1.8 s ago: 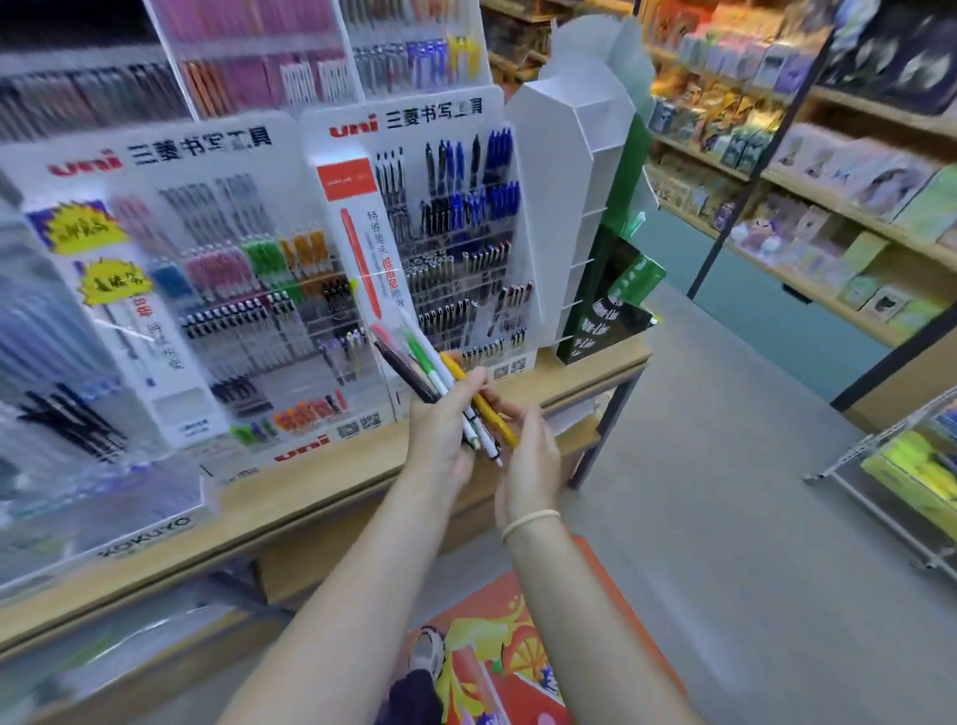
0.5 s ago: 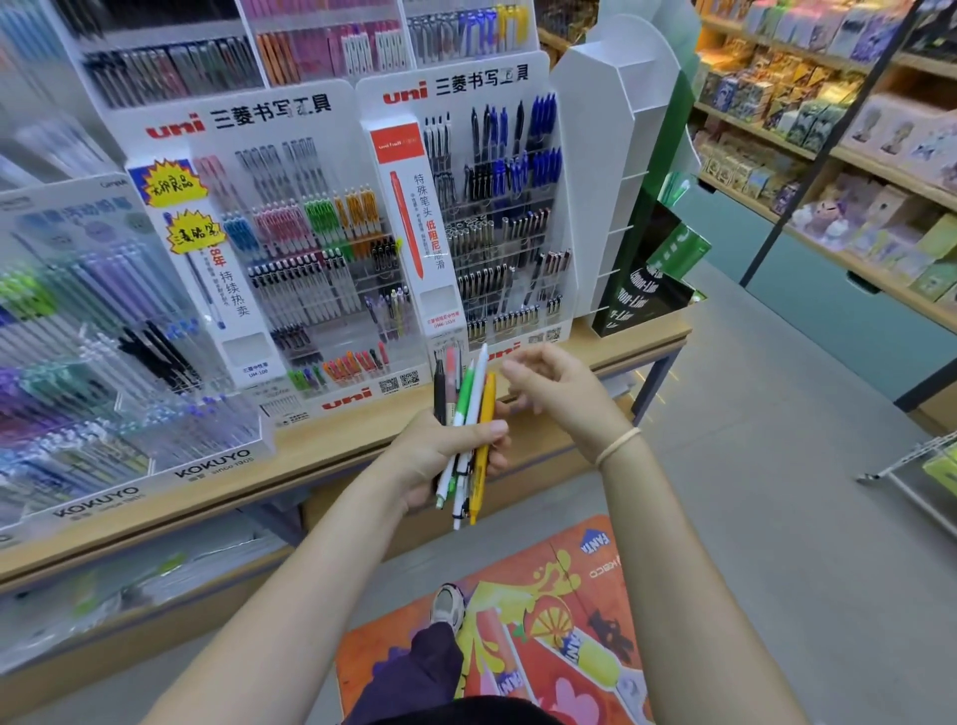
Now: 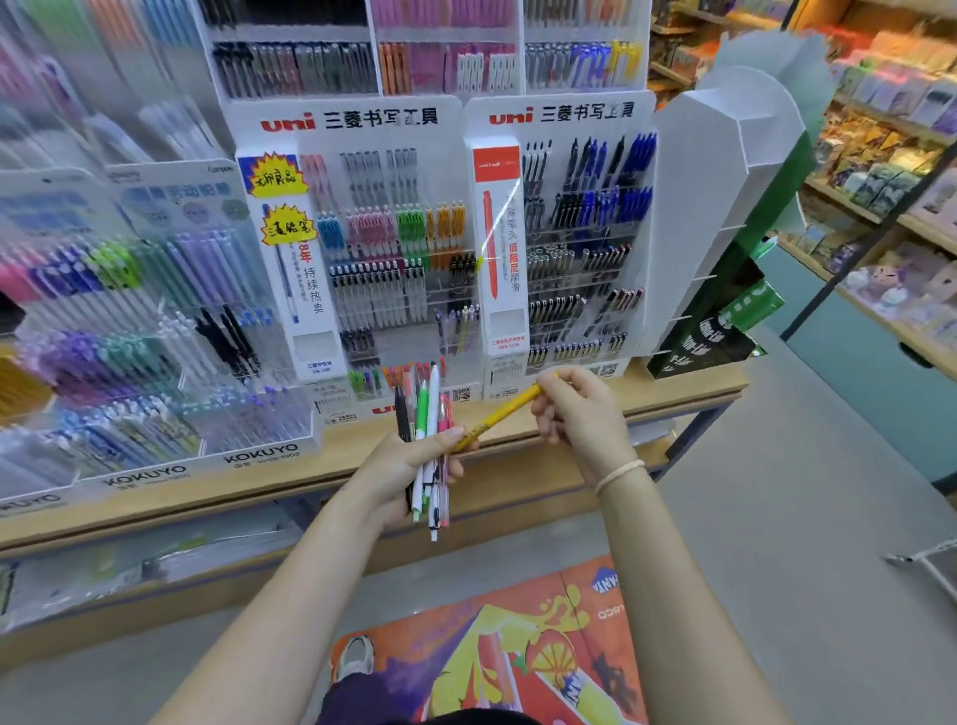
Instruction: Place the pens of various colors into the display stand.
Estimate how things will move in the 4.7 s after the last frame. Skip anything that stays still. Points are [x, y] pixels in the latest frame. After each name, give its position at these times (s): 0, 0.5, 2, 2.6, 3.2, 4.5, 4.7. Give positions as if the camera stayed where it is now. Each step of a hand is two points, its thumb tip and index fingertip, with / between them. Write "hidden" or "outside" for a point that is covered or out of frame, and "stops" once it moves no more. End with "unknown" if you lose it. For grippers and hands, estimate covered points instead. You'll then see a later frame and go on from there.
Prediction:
yellow pen: [498, 417] [203, 403] outside outside outside hidden hidden
white pen: [432, 426] [137, 362] outside outside outside outside outside
red pen: [446, 448] [152, 367] outside outside outside outside outside
green pen: [420, 441] [136, 382] outside outside outside outside outside
pink-capped pen: [408, 404] [109, 354] outside outside outside outside outside
black pen: [405, 438] [115, 381] outside outside outside outside outside
left hand: [465, 433]/[468, 440] [172, 356]/[180, 380] outside outside outside outside outside
right hand: [541, 375]/[537, 385] [202, 398]/[212, 399] outside outside outside outside outside

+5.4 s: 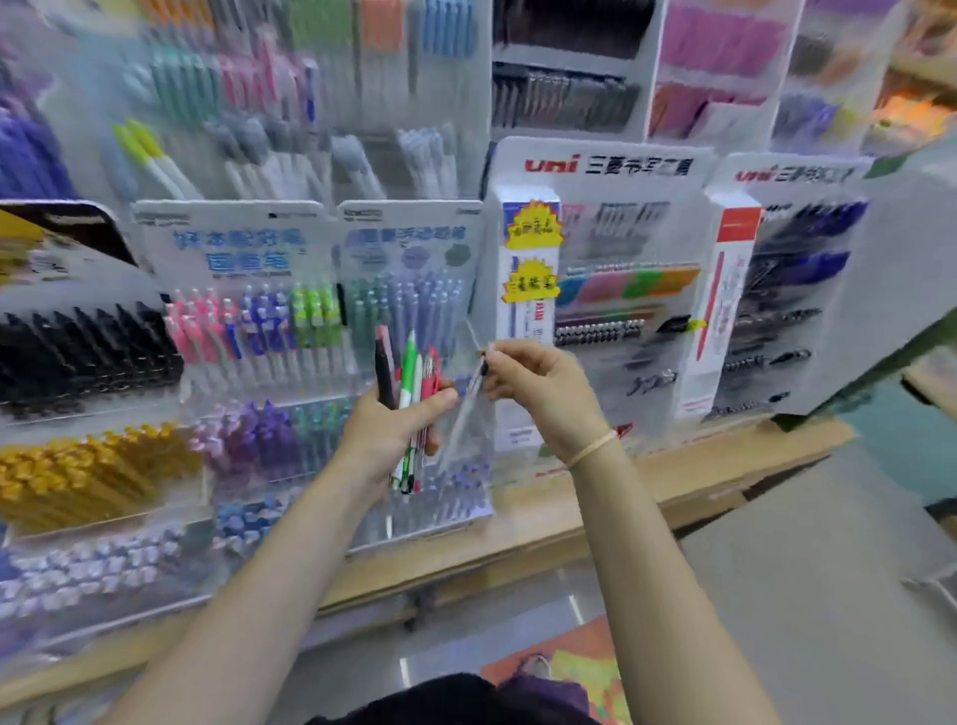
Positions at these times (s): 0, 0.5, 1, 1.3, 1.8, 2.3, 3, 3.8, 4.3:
white pen: [465, 407] [696, 302] [654, 331] [645, 337] hidden hidden hidden hidden hidden
red pen: [429, 411] [610, 387] [636, 369] [641, 371] [678, 364] [676, 377] [639, 424] hidden hidden
white pen: hidden hidden hidden [636, 384] [667, 387] [609, 443] [615, 451] [657, 415] [648, 352]
green pen: [407, 407] [595, 388] [623, 373] [625, 374] [656, 375] [601, 439] [609, 450] [630, 432] [615, 364]
gray gel pen: hidden hidden hidden hidden [646, 348] [590, 423] [598, 430] [621, 411] hidden
pink-capped pen: [387, 366] [574, 353] [604, 343] [607, 346] [639, 346] [583, 415] [591, 424] [614, 404] [597, 341]
black pen: [386, 392] [578, 378] [608, 363] [612, 371] [638, 370] [586, 443] [596, 456] [613, 433] [605, 373]
left hand: [452, 398]/[445, 394] [623, 369]/[617, 382] [648, 349]/[646, 368] [653, 363]/[648, 356] [689, 368]/[671, 370] [613, 412]/[614, 420] [620, 425]/[624, 433] [644, 413]/[650, 417] [646, 342]/[636, 349]
right hand: [491, 359]/[484, 359] [720, 288]/[718, 281] [663, 317]/[655, 312] [652, 323]/[645, 319] [685, 328]/[679, 337] [695, 355]/[687, 353] [641, 412]/[640, 420] [674, 380]/[673, 389] [669, 392]/[674, 385]

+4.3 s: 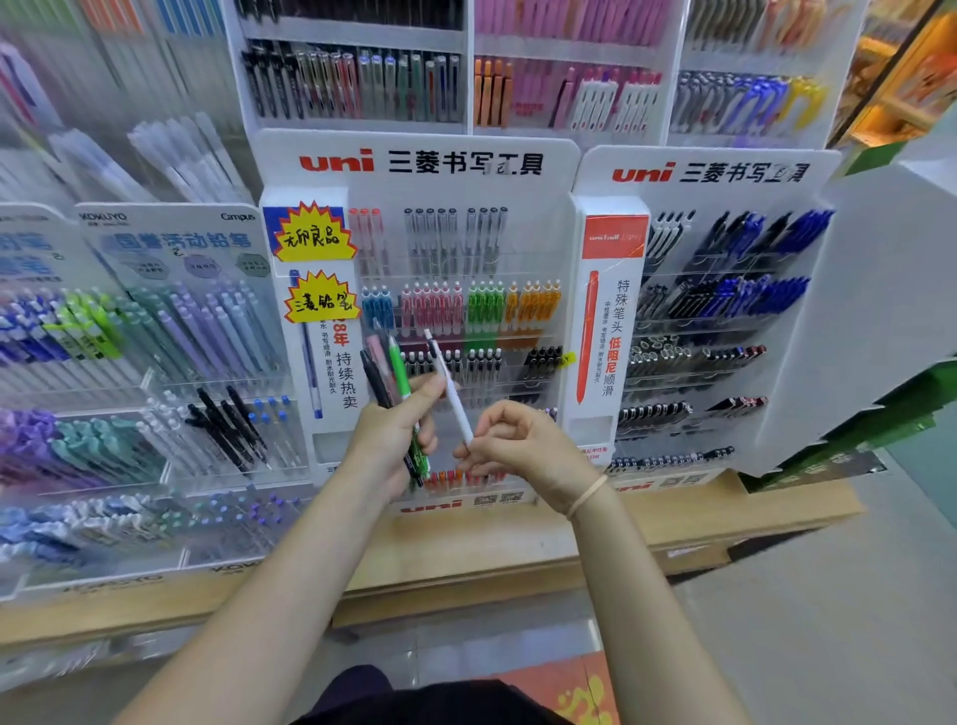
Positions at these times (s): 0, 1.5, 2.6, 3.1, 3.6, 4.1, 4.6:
white pen: [450, 392] [513, 358] hidden hidden hidden hidden hidden
green pen: [407, 404] [449, 392] [467, 383] [486, 401] [534, 284] [573, 268] hidden
gray gel pen: hidden [448, 348] [411, 380] [450, 367] [442, 317] [476, 307] [495, 314]
pink-capped pen: [383, 374] [440, 358] [391, 372] [438, 355] [427, 308] [460, 305] [480, 315]
black pen: [389, 414] [435, 395] [401, 412] [428, 394] [422, 349] [452, 347] [469, 352]
left hand: [445, 380]/[450, 385] [490, 377]/[487, 384] [456, 383]/[456, 383] [495, 380]/[499, 376] [483, 325]/[479, 326] [511, 322]/[502, 330] [527, 327]/[519, 340]
right hand: [472, 445]/[478, 437] [517, 347]/[513, 341] [517, 392]/[522, 393] [504, 349]/[496, 344] [583, 238]/[576, 225] [584, 248]/[577, 236] [563, 287]/[561, 278]

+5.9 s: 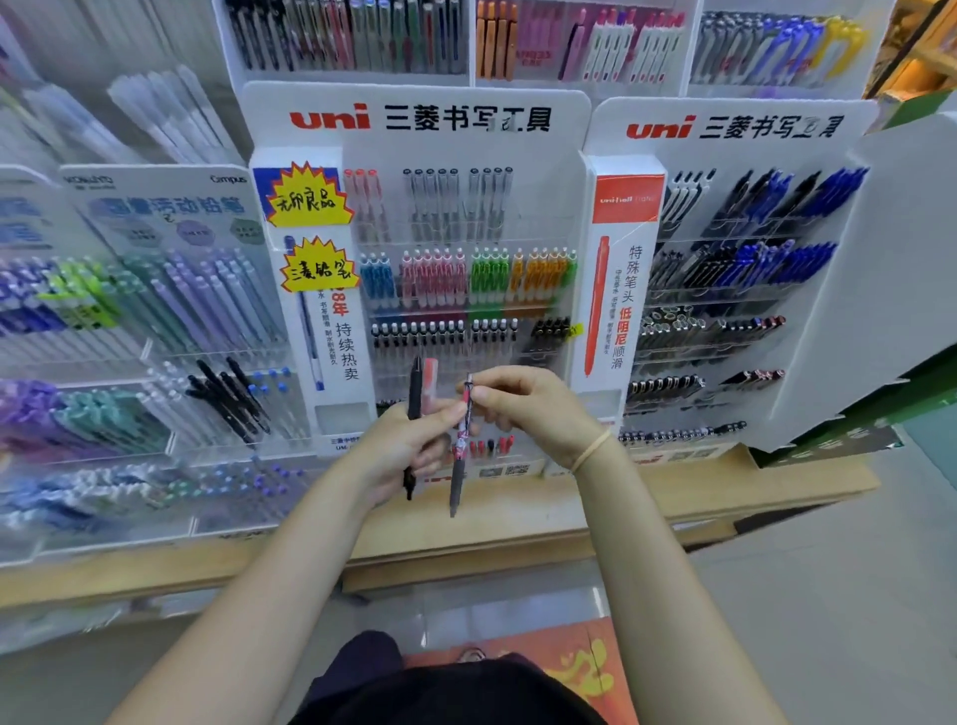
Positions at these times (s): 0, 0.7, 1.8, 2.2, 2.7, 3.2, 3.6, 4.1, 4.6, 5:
gray gel pen: [461, 445] [450, 369] [426, 405] [421, 411] hidden hidden hidden hidden hidden hidden
pink-capped pen: [429, 396] [391, 464] [387, 436] [398, 427] [419, 366] [430, 109] [388, 162] [383, 196] [380, 202] [366, 197]
black pen: [413, 426] [374, 482] [372, 461] [381, 459] [389, 408] [315, 206] [331, 223] [338, 219] [268, 248] [329, 282]
left hand: [465, 406]/[479, 419] [400, 445]/[423, 456] [392, 439]/[407, 433] [399, 434]/[416, 431] [409, 391]/[429, 385] [326, 205]/[342, 206] [333, 241]/[337, 239] [323, 253]/[336, 233] [258, 229]/[267, 224] [330, 247]/[358, 242]
right hand: [474, 393]/[465, 393] [473, 359]/[466, 343] [435, 384]/[429, 382] [430, 401]/[424, 396] [431, 338]/[417, 336] [461, 82]/[474, 81] [380, 148]/[391, 140] [378, 173]/[392, 170] [377, 176]/[389, 175] [369, 170]/[371, 170]

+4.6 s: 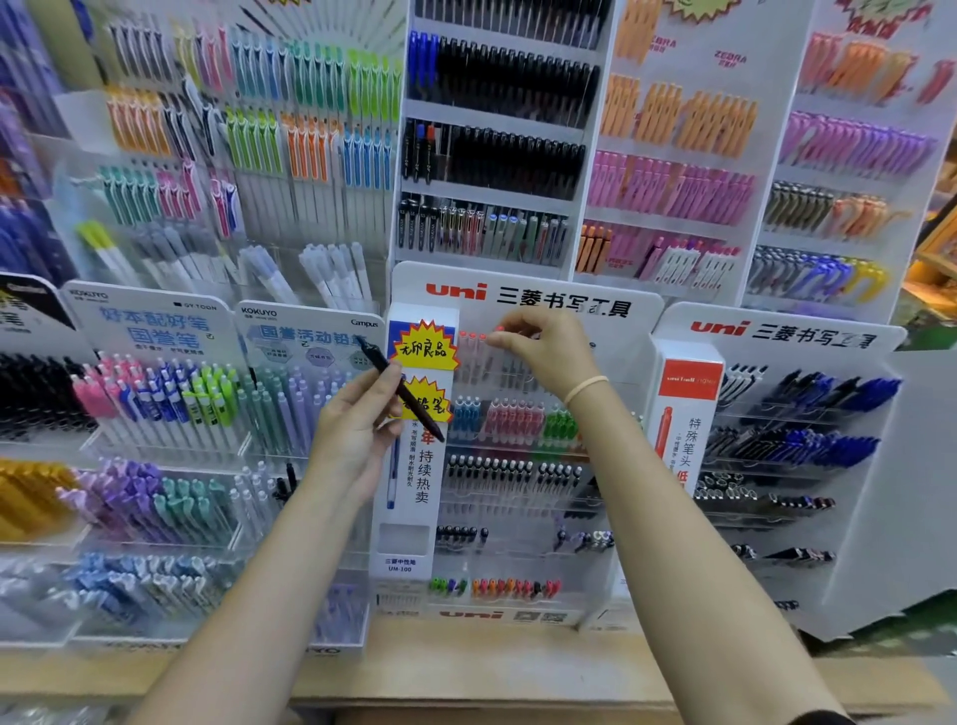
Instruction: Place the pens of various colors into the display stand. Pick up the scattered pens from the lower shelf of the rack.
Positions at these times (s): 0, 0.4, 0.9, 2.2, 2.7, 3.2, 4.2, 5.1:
black pen: [399, 389] [442, 423] [409, 499] outside outside outside hidden hidden
left hand: [398, 375]/[401, 369] [451, 396]/[471, 392] [419, 490]/[423, 478] outside outside outside outside [610, 624]/[590, 578]
right hand: [488, 337]/[496, 336] [495, 341]/[493, 339] [443, 459]/[437, 459] outside outside outside outside [616, 661]/[640, 621]

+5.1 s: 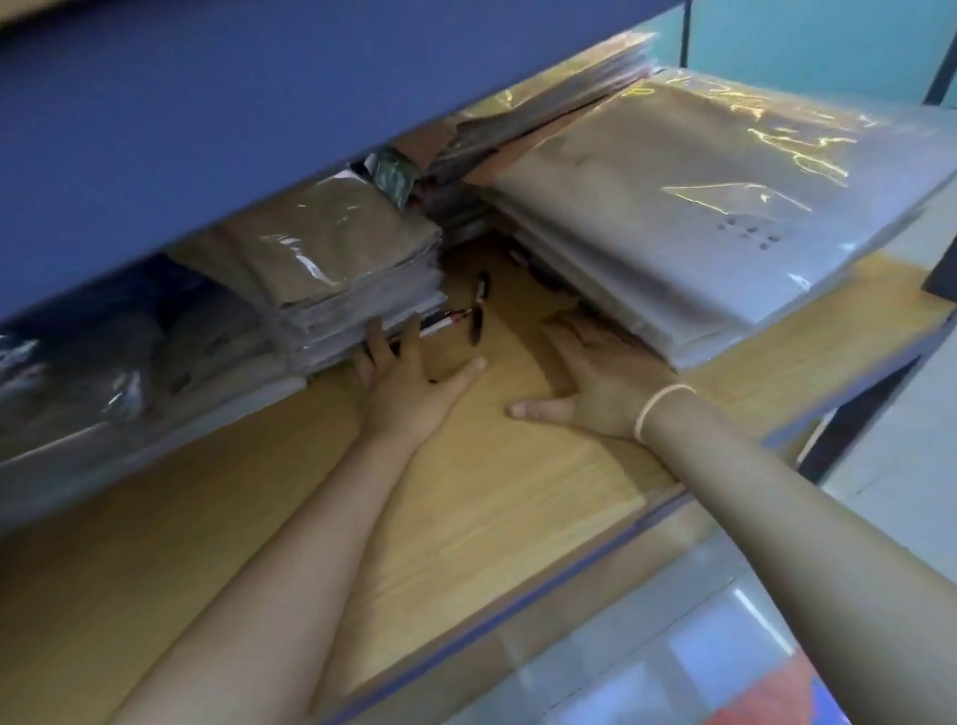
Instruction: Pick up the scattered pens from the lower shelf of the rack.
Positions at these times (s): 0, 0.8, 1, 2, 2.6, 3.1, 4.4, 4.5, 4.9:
bunch of black and red pens: [456, 315] [456, 315] [456, 315] [544, 311] [549, 311] [549, 310] [503, 378] [513, 374] [543, 364]
left hand: [484, 359]/[415, 312] [479, 357]/[418, 313] [484, 356]/[412, 312] [565, 341]/[538, 269] [578, 332]/[547, 267] [576, 335]/[544, 274] [515, 389]/[478, 324] [535, 390]/[493, 309] [566, 371]/[522, 339]
right hand: [510, 408]/[541, 314] [506, 387]/[532, 312] [505, 404]/[530, 313] [555, 450]/[585, 327] [554, 441]/[576, 335] [552, 439]/[575, 335] [557, 429]/[582, 341] [557, 429]/[583, 341] [561, 423]/[585, 337]

